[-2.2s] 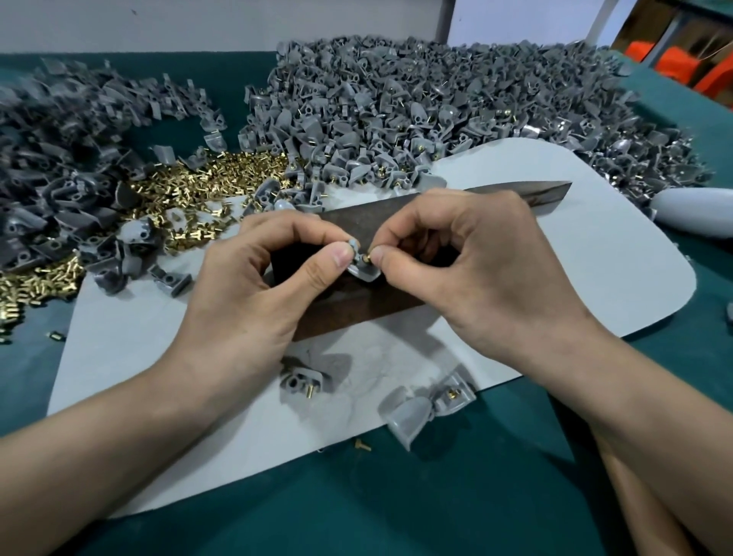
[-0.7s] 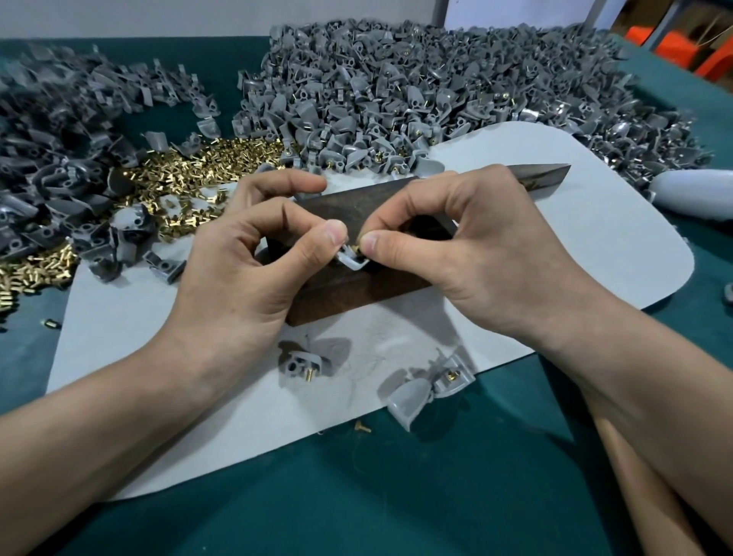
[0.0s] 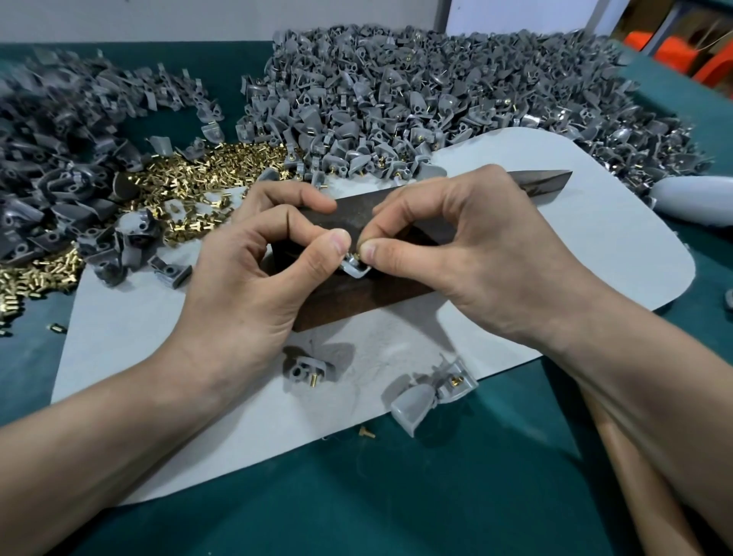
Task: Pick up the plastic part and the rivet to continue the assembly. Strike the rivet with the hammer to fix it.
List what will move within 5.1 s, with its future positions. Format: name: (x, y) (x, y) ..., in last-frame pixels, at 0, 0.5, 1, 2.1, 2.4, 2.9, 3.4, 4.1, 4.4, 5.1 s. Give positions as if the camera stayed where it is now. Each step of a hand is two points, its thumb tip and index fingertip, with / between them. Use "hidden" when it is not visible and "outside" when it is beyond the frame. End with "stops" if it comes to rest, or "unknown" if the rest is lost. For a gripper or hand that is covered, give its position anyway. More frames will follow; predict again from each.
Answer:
gray plastic part: (355, 267) (352, 263) (370, 263) (370, 244) (369, 258) (366, 257) (364, 257) (371, 257) (364, 255) (361, 253)
small brass rivet: (356, 258) (363, 253) (369, 249) (367, 230) (372, 239) (371, 248) (368, 251) (375, 243) (368, 240) (363, 241)
left hand: (350, 242)/(340, 262) (348, 237)/(338, 262) (356, 243)/(348, 272) (355, 244)/(352, 250) (375, 248)/(356, 253) (368, 260)/(356, 256) (371, 259)/(352, 262) (370, 240)/(360, 248) (353, 236)/(350, 251) (347, 242)/(347, 245)
right hand: (350, 261)/(352, 264) (350, 267)/(357, 253) (364, 267)/(383, 248) (371, 262)/(368, 226) (369, 251)/(365, 244) (371, 252)/(372, 252) (367, 252)/(367, 261) (373, 237)/(369, 248) (367, 270)/(368, 250) (465, 158)/(507, 174)

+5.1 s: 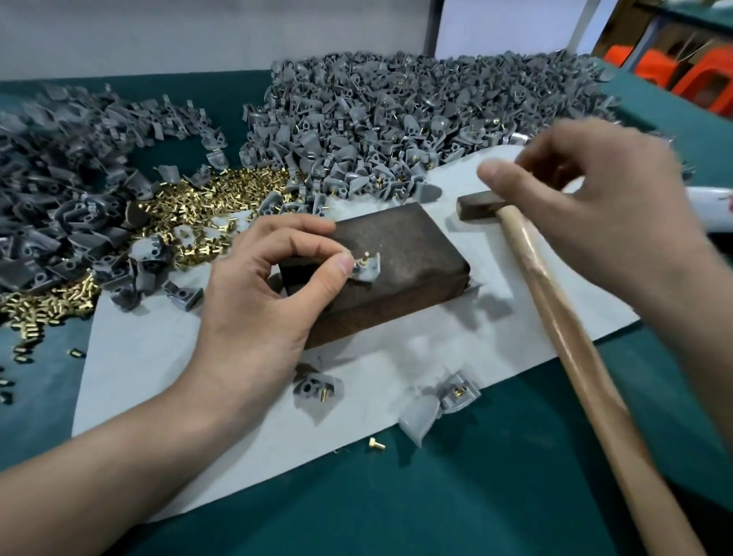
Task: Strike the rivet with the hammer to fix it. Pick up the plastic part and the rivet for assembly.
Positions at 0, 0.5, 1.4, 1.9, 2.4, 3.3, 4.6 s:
wooden-handled hammer: (490, 205) (460, 139) (394, 8) hidden hidden (499, 185) (490, 193)
right hand: (459, 179)/(499, 191) (488, 230)/(454, 167) (437, 195)/outside unknown

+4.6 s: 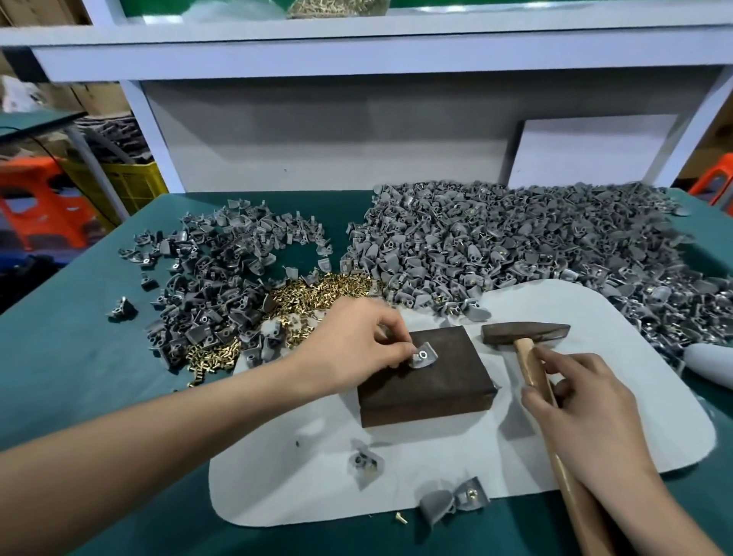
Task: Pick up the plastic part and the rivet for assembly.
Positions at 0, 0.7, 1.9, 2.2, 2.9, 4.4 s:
gray plastic part: (423, 355) (424, 356) (430, 368) (427, 372) (432, 370) (434, 377)
left hand: (413, 347)/(409, 351) (328, 319)/(340, 309) (428, 362)/(428, 363) (424, 360)/(425, 353) (437, 383)/(433, 348) (442, 389)/(432, 354)
right hand: (527, 388)/(529, 348) (532, 364)/(536, 338) (428, 361)/(426, 362) (423, 370)/(425, 375) (422, 377)/(426, 379) (426, 376)/(425, 366)

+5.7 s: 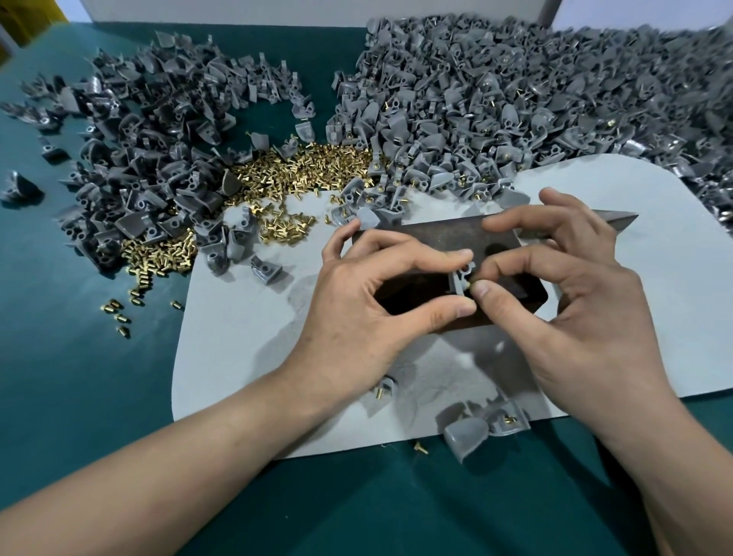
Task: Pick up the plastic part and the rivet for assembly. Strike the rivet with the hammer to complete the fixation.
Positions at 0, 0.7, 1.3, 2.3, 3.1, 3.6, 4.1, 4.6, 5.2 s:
wooden-handled hammer: (607, 220) (607, 220) (607, 220) (607, 220) (607, 220) (607, 220) (607, 220) (607, 220) (580, 240)
gray plastic part: (462, 279) (461, 278) (463, 279) (463, 279) (463, 280) (460, 277) (457, 278) (449, 281) (449, 266)
small brass rivet: (471, 288) (472, 283) (471, 287) (470, 287) (470, 288) (472, 284) (470, 280) (461, 278) (453, 263)
left hand: (487, 298)/(480, 237) (488, 299)/(480, 249) (486, 300)/(479, 248) (486, 299)/(472, 226) (491, 304)/(476, 225) (486, 298)/(480, 250) (485, 305)/(465, 259) (459, 299)/(471, 250) (434, 270)/(430, 268)
right hand: (468, 283)/(473, 286) (461, 288)/(468, 281) (466, 289)/(473, 290) (464, 291)/(474, 292) (463, 293)/(470, 294) (501, 268)/(486, 259) (461, 301)/(460, 278) (443, 290)/(446, 264) (592, 293)/(603, 312)

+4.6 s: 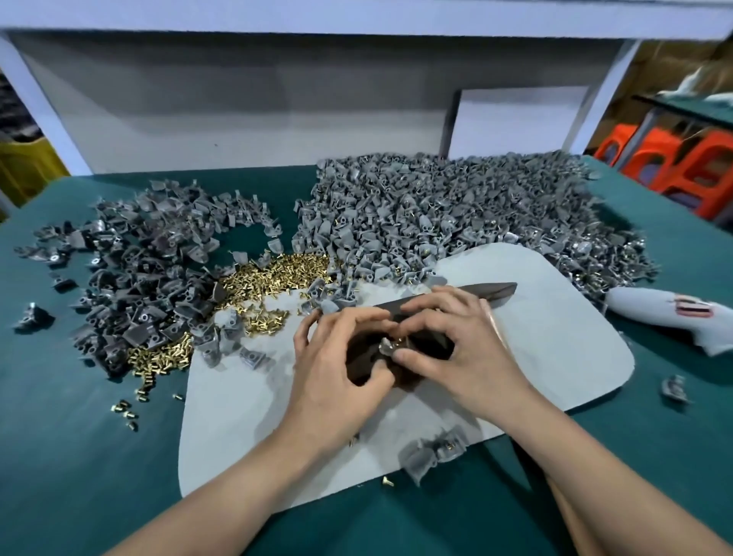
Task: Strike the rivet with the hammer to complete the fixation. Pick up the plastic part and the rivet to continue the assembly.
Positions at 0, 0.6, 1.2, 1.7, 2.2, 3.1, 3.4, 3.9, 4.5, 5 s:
wooden-handled hammer: (481, 292) (474, 308) (413, 267) (391, 302) (409, 251) (460, 281) (455, 280) (454, 281) (483, 284) (489, 292)
gray plastic part: (389, 346) (389, 336) (388, 338) (384, 342) (389, 336) (395, 298) (405, 316) (420, 322) hidden hidden
small brass rivet: (397, 343) (391, 333) (390, 334) (390, 333) (389, 332) (393, 292) (403, 306) (418, 314) hidden hidden
left hand: (395, 357)/(398, 323) (380, 340)/(376, 339) (377, 338)/(375, 340) (378, 340)/(377, 342) (380, 336)/(378, 343) (388, 306)/(392, 317) (399, 318)/(403, 322) (428, 318)/(423, 325) (234, 243)/(240, 251) (229, 261)/(226, 253)
right hand: (389, 354)/(387, 335) (493, 342)/(503, 355) (448, 302)/(462, 335) (415, 320)/(421, 348) (424, 295)/(436, 327) (472, 306)/(463, 322) (471, 305)/(457, 322) (469, 307)/(457, 332) (473, 321)/(466, 319) (490, 324)/(491, 308)

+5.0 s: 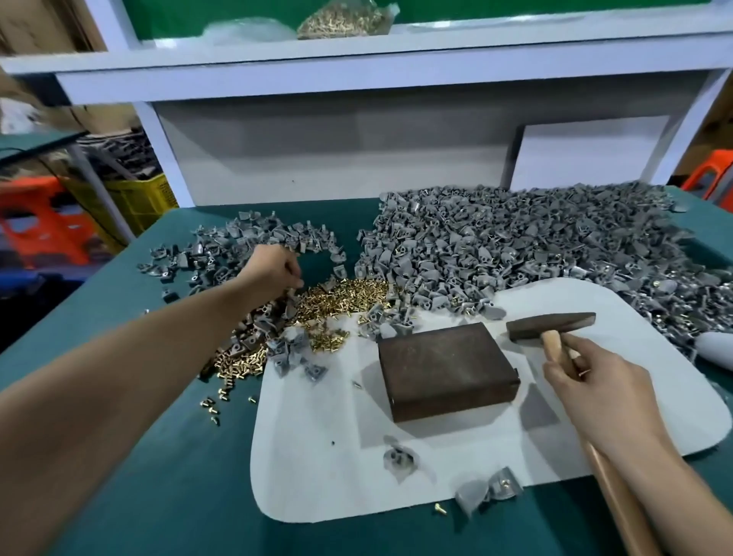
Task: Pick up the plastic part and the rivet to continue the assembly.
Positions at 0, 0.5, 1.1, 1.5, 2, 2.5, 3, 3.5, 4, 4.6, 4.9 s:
gray plastic part: hidden (445, 341) (474, 371) (472, 363) (482, 364) (482, 364) (482, 364) (482, 364) (482, 364) (467, 360) (475, 367)
small brass rivet: hidden hidden hidden hidden hidden hidden (372, 323) (505, 343) (503, 347) (486, 362) (479, 367)
left hand: (298, 284)/(296, 276) (446, 327)/(459, 311) (394, 326)/(417, 316) (329, 333)/(335, 331) (327, 325)/(351, 309) (333, 336)/(348, 332) (362, 328)/(375, 317) (496, 347)/(493, 301) (493, 340)/(496, 310) (460, 367)/(471, 326) (469, 371)/(478, 352)
right hand: (551, 360)/(554, 343) (507, 350)/(507, 325) (469, 372)/(464, 365) (475, 386)/(467, 367) (500, 354)/(480, 339) (501, 356)/(481, 343) (504, 356)/(485, 341) (503, 360)/(497, 340) (502, 356)/(505, 348) (476, 375)/(477, 374) (481, 378)/(479, 374)

